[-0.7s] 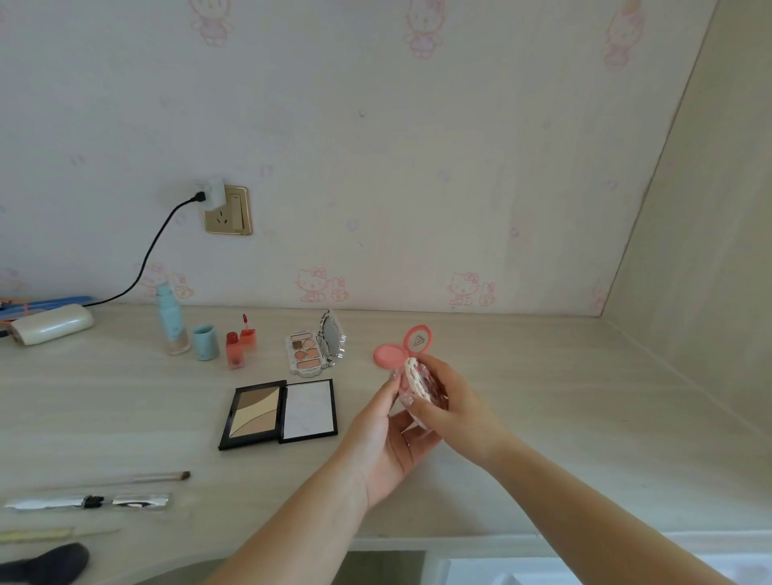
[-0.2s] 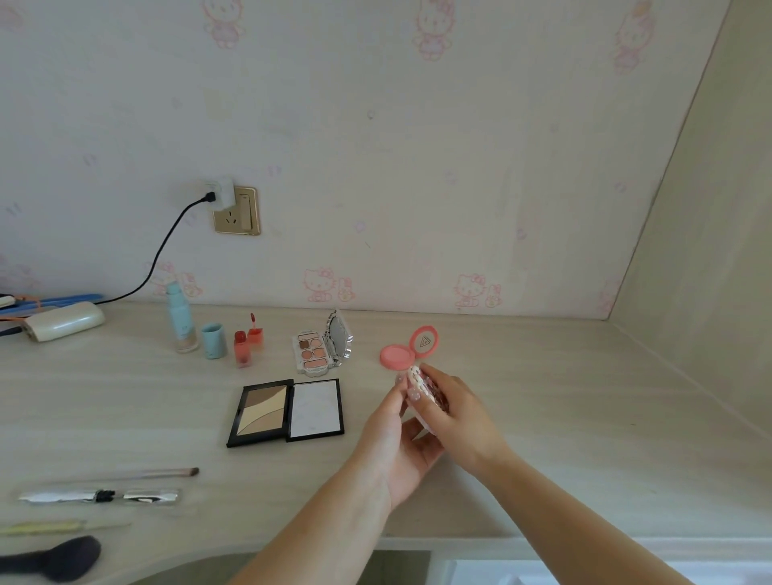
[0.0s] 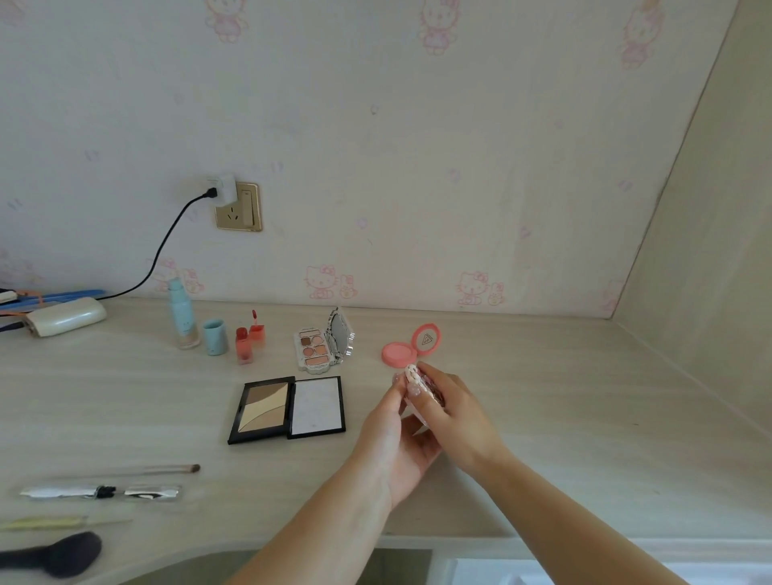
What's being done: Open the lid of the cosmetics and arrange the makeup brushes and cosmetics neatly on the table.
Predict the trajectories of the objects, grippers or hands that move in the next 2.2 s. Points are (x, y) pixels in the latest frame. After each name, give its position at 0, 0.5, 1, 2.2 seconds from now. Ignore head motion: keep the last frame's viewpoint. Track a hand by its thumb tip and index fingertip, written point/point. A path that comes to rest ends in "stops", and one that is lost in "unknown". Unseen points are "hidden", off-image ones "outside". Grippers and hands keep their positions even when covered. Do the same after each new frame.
left hand: (404, 373)/(439, 381) (396, 408)/(408, 397) (391, 402)/(389, 393) (396, 404)/(387, 407)
right hand: (412, 376)/(406, 366) (488, 352)/(464, 362) (477, 355)/(456, 360) (478, 365)/(475, 358)

